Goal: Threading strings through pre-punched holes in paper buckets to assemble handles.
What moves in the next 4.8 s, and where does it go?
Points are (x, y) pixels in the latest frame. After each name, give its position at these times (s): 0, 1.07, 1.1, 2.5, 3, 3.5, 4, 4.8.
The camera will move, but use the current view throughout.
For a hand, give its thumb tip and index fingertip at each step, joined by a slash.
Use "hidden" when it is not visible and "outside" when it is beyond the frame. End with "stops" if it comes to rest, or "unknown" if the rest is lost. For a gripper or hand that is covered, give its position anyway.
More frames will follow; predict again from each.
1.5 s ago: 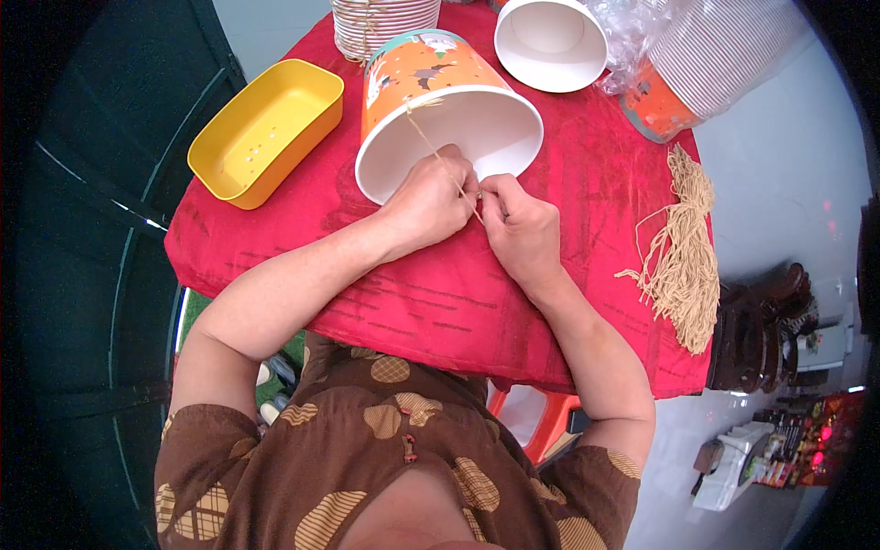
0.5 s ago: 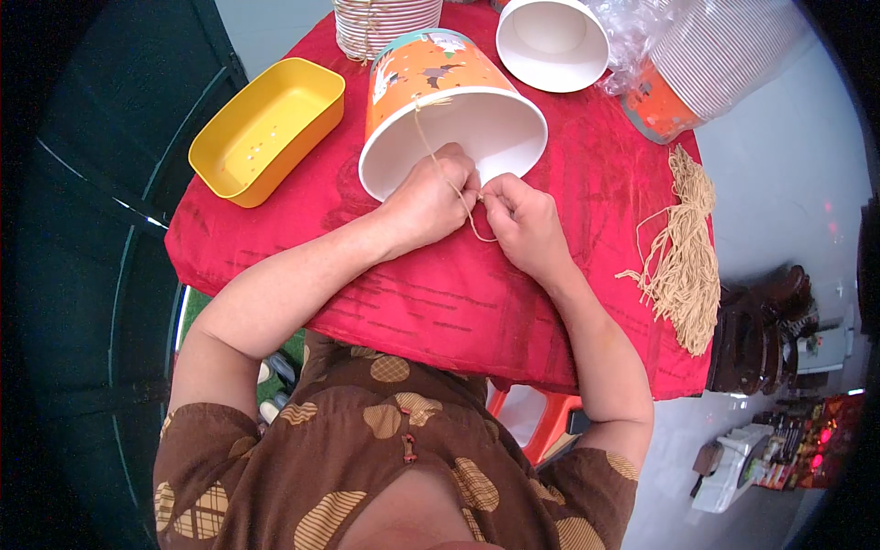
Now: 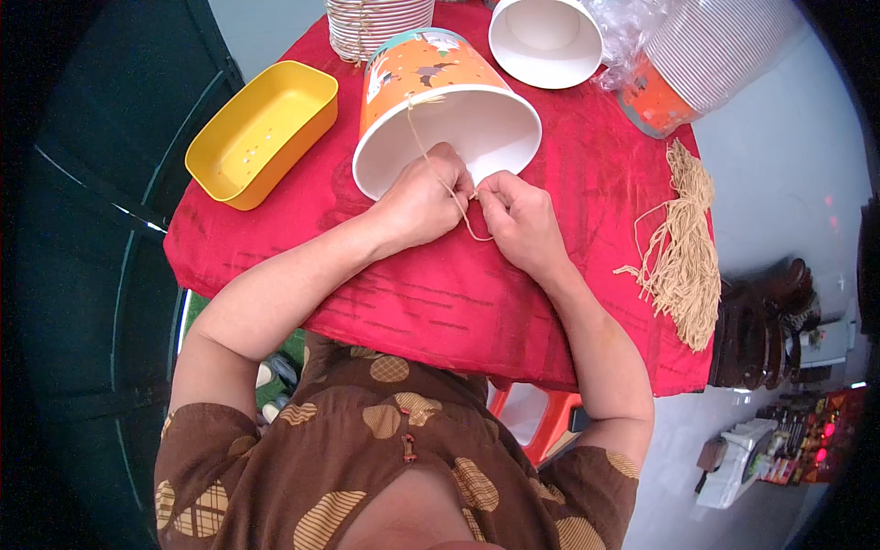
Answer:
right hand: (487, 192)/(483, 193) (482, 207)/(486, 203) (483, 208)/(487, 203) (484, 207)/(488, 207) (486, 211)/(487, 206) (489, 212)/(495, 209) (496, 209)/(490, 205) (499, 210)/(496, 206)

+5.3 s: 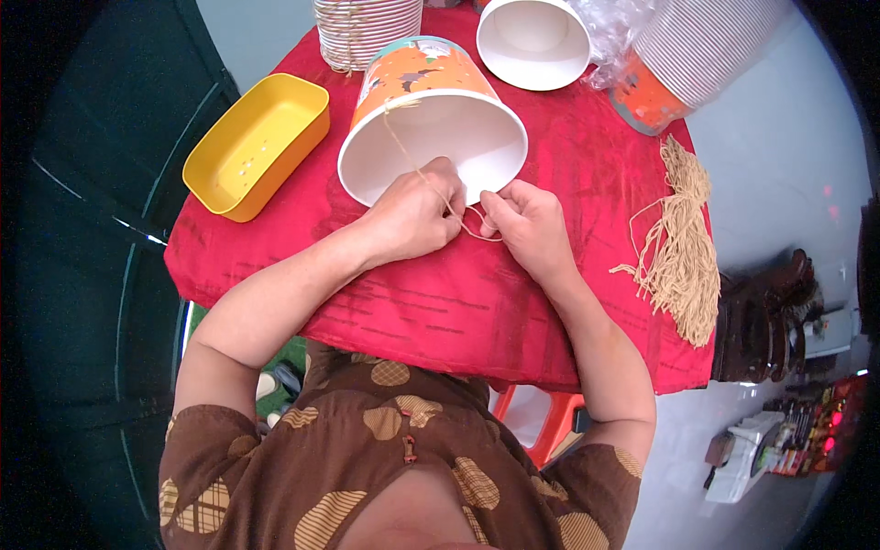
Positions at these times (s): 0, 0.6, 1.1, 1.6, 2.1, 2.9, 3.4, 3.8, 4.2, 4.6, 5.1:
orange Halloween paper bucket: (430, 118) (471, 118) (499, 97) (484, 95) (453, 95) (438, 90) (441, 87) (455, 118) (462, 134) (479, 123) (475, 116)
tan string handle: (440, 195) (470, 209) (503, 204) (498, 210) (508, 186) (501, 173) (506, 136) (532, 181) (518, 198) (570, 116) (563, 98)
left hand: (447, 218)/(448, 217) (447, 184)/(471, 168) (430, 143)/(397, 76) (377, 95)/(394, 107) (349, 85)/(359, 108) (342, 74)/(363, 93) (341, 84)/(360, 99) (364, 90)/(393, 104) (379, 100)/(409, 117) (381, 100)/(408, 120) (369, 95)/(394, 112)
right hand: (488, 196)/(486, 201) (504, 188)/(492, 196) (528, 172)/(519, 192) (521, 174)/(511, 195) (520, 162)/(487, 198) (561, 156)/(566, 144) (506, 150)/(521, 148) (596, 120)/(608, 120) (572, 111)/(525, 109) (516, 177)/(514, 171) (524, 166)/(543, 161)

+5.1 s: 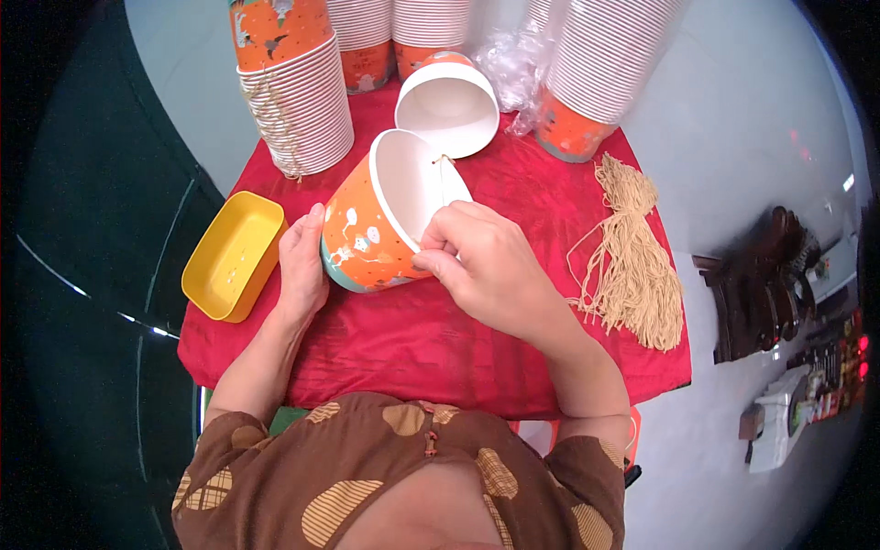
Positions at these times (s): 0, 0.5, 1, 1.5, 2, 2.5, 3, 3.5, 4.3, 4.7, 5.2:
orange Halloween paper bucket: (393, 213) (398, 202) (419, 185) (431, 187) (388, 207) stops
tan string handle: (443, 192) (478, 162) (510, 249) (486, 240) (449, 227) stops
plastic-wrapped tall stack of paper buckets: (605, 69) (605, 69) (605, 69) (605, 69) (605, 69) (618, 32) (614, 32) (621, 32) (626, 33) (637, 38) (643, 43)
left hand: (313, 207)/(337, 216) (304, 200)/(327, 196) (320, 209)/(330, 197) (306, 222)/(312, 176) (313, 231)/(323, 206) (319, 231)/(330, 211) stops
right hand: (428, 255)/(442, 247) (420, 238)/(425, 228) (389, 244)/(397, 234) (378, 247)/(384, 239) (507, 96)/(507, 85) (561, 41)/(563, 38) (547, 54)/(573, 63) (566, 54)/(570, 59) (627, 78)/(624, 86) (662, 94)/(653, 97) (681, 115)/(673, 117)

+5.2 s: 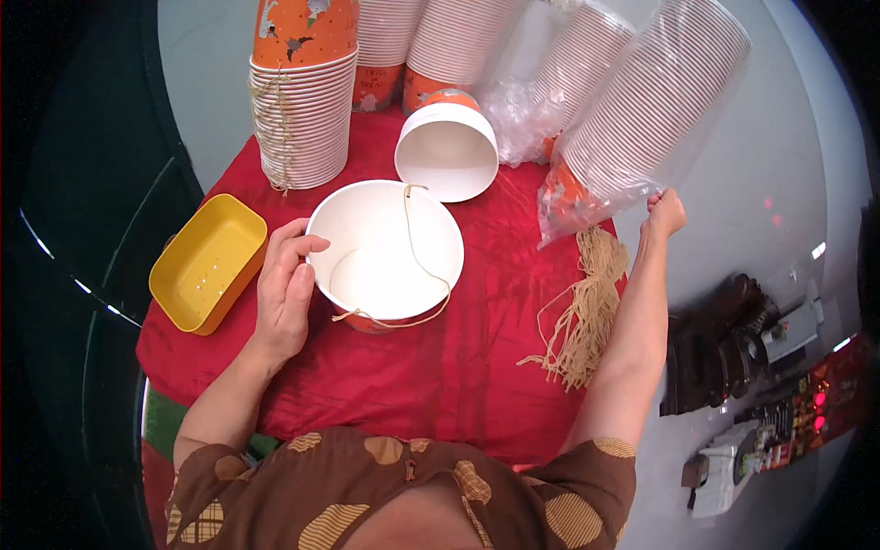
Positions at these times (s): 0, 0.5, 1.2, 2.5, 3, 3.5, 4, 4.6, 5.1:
tan string handle: (447, 283) (447, 283) (447, 283) (437, 284) (432, 280) (431, 277) (428, 278) (422, 283) (435, 290)
plastic-wrapped tall stack of paper buckets: (646, 117) (650, 113) (625, 152) stops
left hand: (306, 266)/(323, 245) (307, 270)/(323, 249) (304, 275)/(306, 238) (348, 306)/(348, 305) (350, 306)/(346, 305) (344, 299)/(344, 301) stops
right hand: (667, 190)/(659, 192) (596, 173)/(591, 164) (514, 256)/(506, 236) (396, 330)/(401, 323) (388, 321)/(391, 309) (381, 325)/(386, 316) (382, 322)/(382, 316) (371, 332)/(373, 323) (370, 334)/(373, 323)

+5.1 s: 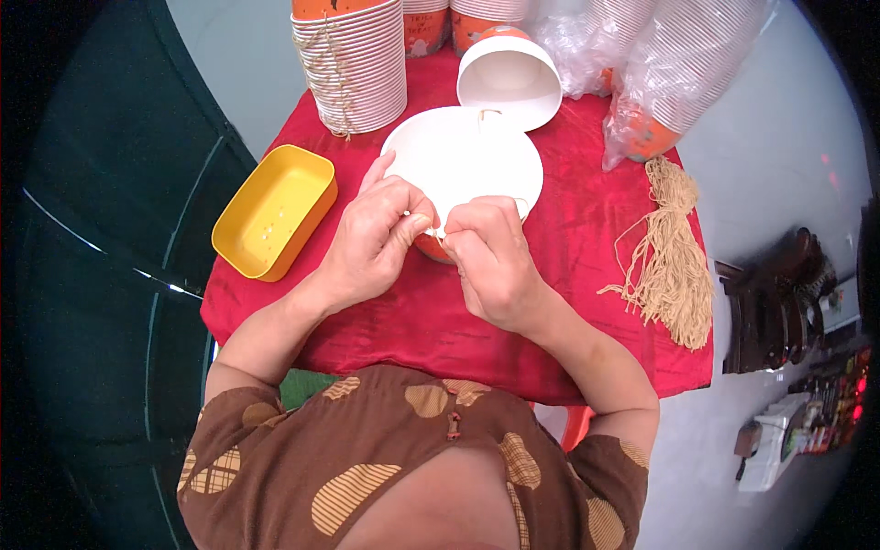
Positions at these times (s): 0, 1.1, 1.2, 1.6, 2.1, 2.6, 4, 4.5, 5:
orange Halloween paper bucket: (461, 179) (469, 193) (470, 190) (473, 227) (470, 233) (471, 243) (497, 271) (502, 272) (509, 273)
tan string handle: (517, 201) (513, 254) (510, 258) (484, 215) (470, 215) (469, 274) (433, 275) (426, 266) (455, 300)
left hand: (424, 218)/(417, 223) (358, 176)/(385, 156) (353, 180)/(382, 160) (418, 242)/(404, 127) (462, 284)/(419, 159) (448, 299)/(412, 242) (426, 261)/(405, 279) (423, 253)/(415, 270) (442, 305)/(431, 309)
right hand: (451, 254)/(454, 241) (528, 204)/(536, 204) (530, 206)/(537, 209) (532, 206)/(533, 202) (493, 231)/(493, 204) (449, 295)/(462, 290) (441, 293)/(445, 289) (452, 284)/(436, 274) (469, 256)/(477, 298)

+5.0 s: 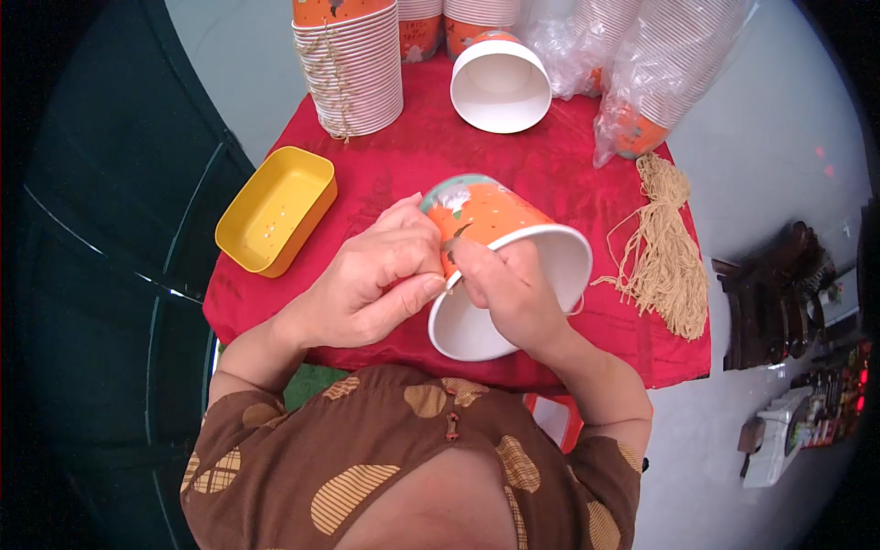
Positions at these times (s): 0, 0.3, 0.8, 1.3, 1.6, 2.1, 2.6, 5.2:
orange Halloween paper bucket: (500, 258) (494, 168) (461, 171) (229, 60) (194, 34) outside outside outside
tan string handle: (450, 287) (495, 271) (430, 306) (272, 141) (234, 96) (260, 40) hidden hidden
left hand: (436, 288)/(426, 292) (363, 185)/(344, 139) (417, 224)/(399, 156) (220, 95)/(175, 86) (180, 43)/(182, 44) outside outside outside
right hand: (461, 241)/(470, 282) (521, 232)/(485, 241) (448, 282)/(425, 266) (452, 284)/(451, 239) (488, 241)/(482, 222) (487, 245)/(478, 236) (487, 248)/(475, 246) (485, 251)/(477, 255)

